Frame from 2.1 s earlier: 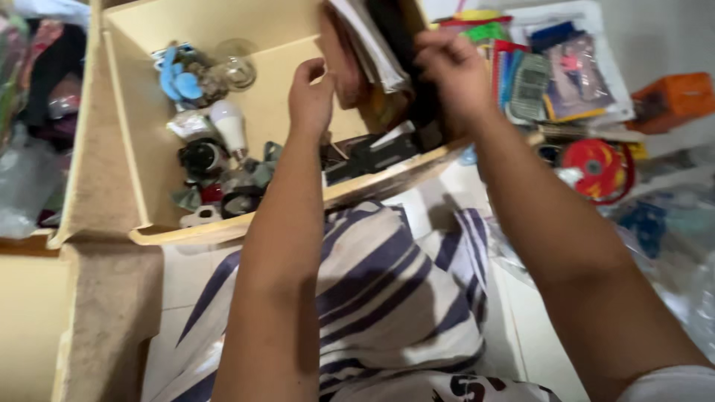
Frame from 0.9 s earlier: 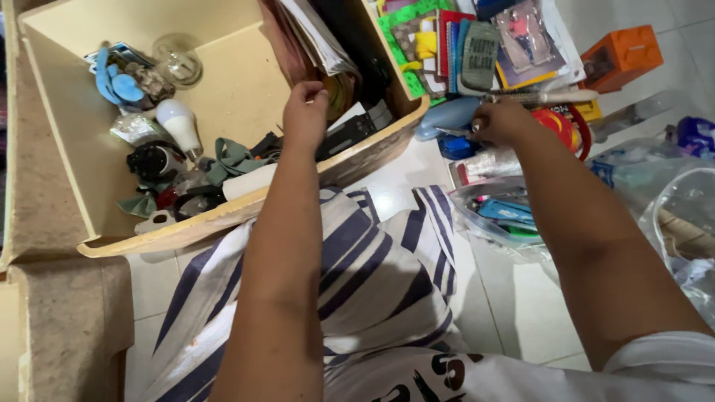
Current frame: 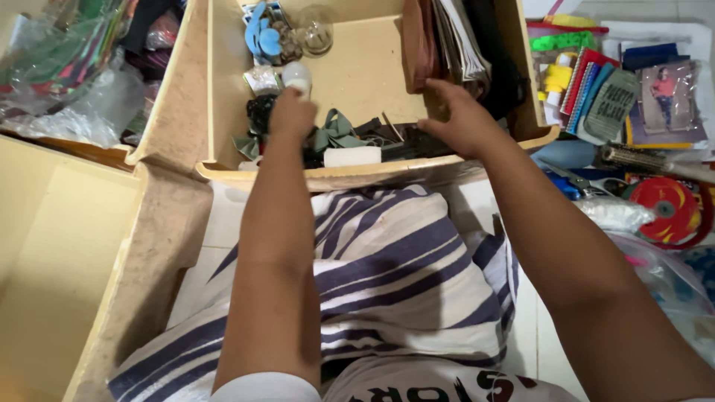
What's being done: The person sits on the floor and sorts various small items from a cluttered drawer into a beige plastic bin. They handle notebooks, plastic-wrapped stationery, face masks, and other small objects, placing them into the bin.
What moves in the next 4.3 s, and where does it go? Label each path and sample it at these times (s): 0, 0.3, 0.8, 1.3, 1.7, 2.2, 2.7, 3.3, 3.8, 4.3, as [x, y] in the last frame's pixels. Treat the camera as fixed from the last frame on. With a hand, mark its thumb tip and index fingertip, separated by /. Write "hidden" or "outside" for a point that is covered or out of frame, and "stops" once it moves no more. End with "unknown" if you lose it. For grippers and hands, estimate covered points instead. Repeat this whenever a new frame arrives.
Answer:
gray printed pouch with blue pouch: [611, 105] [611, 105] [611, 105] [611, 105] [611, 105] [614, 93] [616, 88] [612, 100] [620, 29] [366, 81]
tan thread spool: [389, 112] [352, 117] [296, 124] stops
left hand: [311, 101]/[301, 89] [290, 112]/[276, 99] [451, 80]/[450, 75] [448, 97]/[449, 98] [449, 97]/[450, 100] [446, 103]/[449, 103] [456, 107]/[460, 109] [456, 105]/[458, 110] [459, 91]/[461, 95] [357, 82]/[355, 80]
right hand: [421, 126]/[428, 81] [428, 122]/[430, 84] [639, 95]/[645, 81] [644, 180]/[683, 157] [565, 191]/[561, 175] [576, 122]/[618, 97] [563, 118]/[620, 82] [596, 120]/[624, 97] [624, 51]/[633, 22] [379, 91]/[385, 70]

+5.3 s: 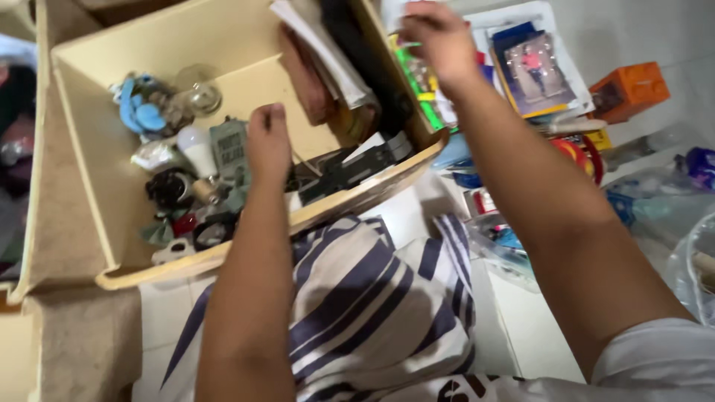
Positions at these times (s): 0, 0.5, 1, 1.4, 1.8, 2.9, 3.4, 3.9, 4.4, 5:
stack of booklets with wrapped photo: [534, 70] [531, 62] [528, 60] outside outside [257, 60] [280, 70] [290, 71] [289, 76] [288, 80]
left hand: [278, 106]/[278, 111] [337, 90]/[335, 90] [339, 91]/[323, 82] [341, 91]/[327, 82] [357, 81]/[327, 58] [173, 132]/[183, 129] [192, 128]/[199, 130] [207, 132]/[206, 134] [214, 132]/[209, 131] [218, 135]/[214, 133]
right hand: [411, 29]/[412, 18] [498, 103]/[531, 66] [513, 90]/[526, 70] [544, 55]/[564, 21] [399, 64]/[388, 3] [269, 81]/[279, 55] [291, 85]/[294, 46] [286, 72]/[296, 22] [288, 80]/[292, 26] [299, 83]/[290, 66]

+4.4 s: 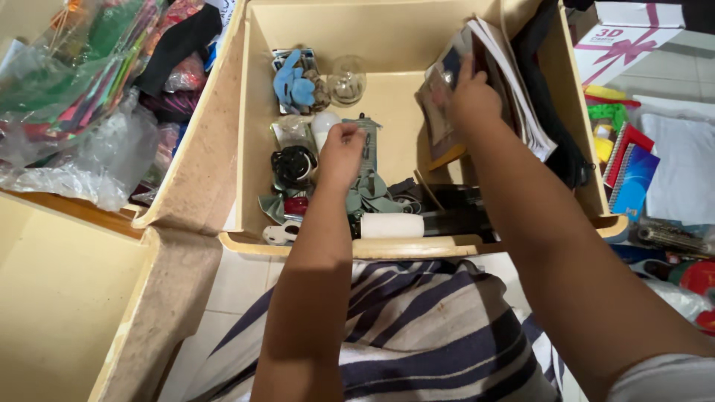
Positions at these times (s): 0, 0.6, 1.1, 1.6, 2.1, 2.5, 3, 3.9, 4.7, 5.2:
stack of booklets with wrapped photo: [445, 98] [443, 102] [447, 98] [445, 99] [445, 98] [443, 99] [458, 106] stops
spiral notebooks with yellow lanyard: [630, 172] [630, 172] [630, 172] [630, 172] [630, 172] [630, 172] [630, 172] [613, 150] [511, 134] [430, 121]
left hand: [362, 130]/[354, 126] [364, 133]/[356, 129] [366, 134]/[359, 130] [364, 135]/[358, 132] [365, 136]/[359, 132] [364, 137]/[359, 134] [354, 141]/[351, 139] [349, 148]/[345, 147] [399, 137]/[390, 114] [378, 135]/[363, 116]
right hand: [443, 102]/[474, 52] [454, 108]/[451, 89] [442, 109]/[452, 92] [435, 101]/[448, 76] [433, 98]/[445, 68] [447, 130]/[451, 93] [617, 53]/[616, 48] [598, 160]/[638, 134] unknown

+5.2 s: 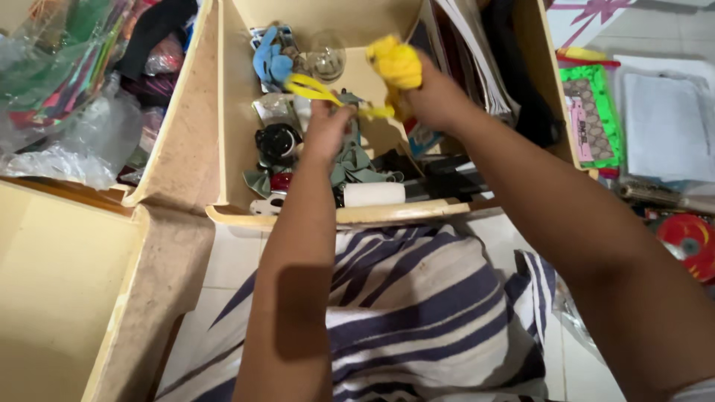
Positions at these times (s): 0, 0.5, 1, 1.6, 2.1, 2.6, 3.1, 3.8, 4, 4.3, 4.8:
spiral notebooks with yellow lanyard: [404, 89] [366, 59] [377, 80] [377, 80] [377, 80] [377, 80] [377, 80] hidden hidden hidden hidden
green and clear plastic packets: [588, 116] [588, 116] [588, 116] [588, 116] [628, 103] [619, 101] [710, 64] [375, 82] [341, 101] [340, 106] [361, 122]
left hand: [356, 107]/[341, 90] [364, 127]/[358, 107] [353, 125]/[351, 118] [355, 129]/[351, 124] [435, 106]/[435, 103] [424, 115]/[424, 113] [438, 109]/[438, 106] [377, 102]/[382, 88] [339, 118]/[337, 102] [336, 120]/[339, 105] [349, 125]/[353, 111]
right hand: [403, 92]/[409, 51] [375, 77]/[384, 28] [419, 50]/[413, 29] [576, 135]/[592, 122] [533, 151]/[581, 114] [555, 148]/[578, 106] [629, 120]/[675, 92] [397, 160]/[393, 99] [375, 151]/[383, 87] [387, 116]/[426, 47] [405, 120]/[409, 64]

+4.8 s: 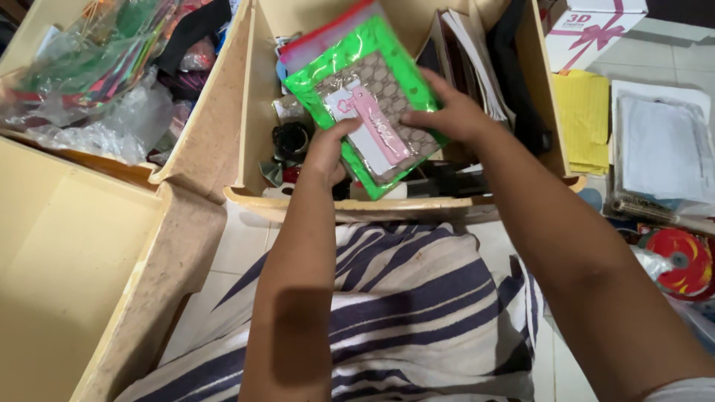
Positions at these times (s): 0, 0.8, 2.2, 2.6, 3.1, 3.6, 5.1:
spiral notebooks with yellow lanyard: hidden [379, 81] [428, 48] [430, 45] [431, 33] [412, 23] [416, 59]
green and clear plastic packets: [366, 109] [316, 95] [364, 91] [404, 75] [410, 65] [461, 75] [446, 75]
left hand: [356, 121]/[361, 110] [308, 111]/[305, 106] [357, 100]/[339, 80] [401, 79]/[387, 67] [412, 71]/[405, 73] [429, 125]/[428, 117] [411, 87]/[404, 83]
right hand: [407, 119]/[414, 70] [383, 131]/[376, 90] [433, 64]/[440, 41] [436, 71]/[444, 47] [438, 62]/[450, 35] [423, 62]/[438, 28] [414, 96]/[416, 67]

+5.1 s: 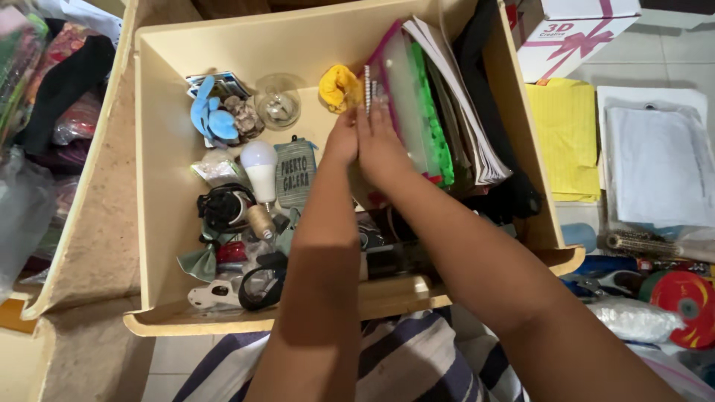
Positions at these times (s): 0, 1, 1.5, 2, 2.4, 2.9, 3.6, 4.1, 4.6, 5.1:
spiral notebooks with yellow lanyard: [362, 92] [349, 100] stops
beige plastic drawer bin: [335, 159] [335, 159] [328, 237] [322, 208] [318, 156] [315, 107] [321, 128] stops
light blue glasses case: [579, 237] [579, 237] [579, 237] [579, 237] [579, 237] [579, 237] [523, 246] [523, 219] [388, 156] [324, 109]
left hand: [363, 115]/[355, 108] [344, 181]/[340, 164] [342, 291]/[329, 274] [315, 308]/[306, 291] [303, 270]/[287, 252] [296, 224]/[269, 207] [393, 195]/[382, 191] [386, 178]/[377, 175] [390, 180]/[368, 141] [323, 118]/[291, 112]
right hand: [365, 137]/[363, 102] [404, 226]/[386, 203] [414, 330]/[409, 302] [422, 281]/[414, 278] [406, 252]/[390, 243] [391, 222]/[375, 208] [546, 246]/[546, 233] [538, 249]/[542, 213] [417, 116]/[438, 108] [390, 136]/[397, 116]

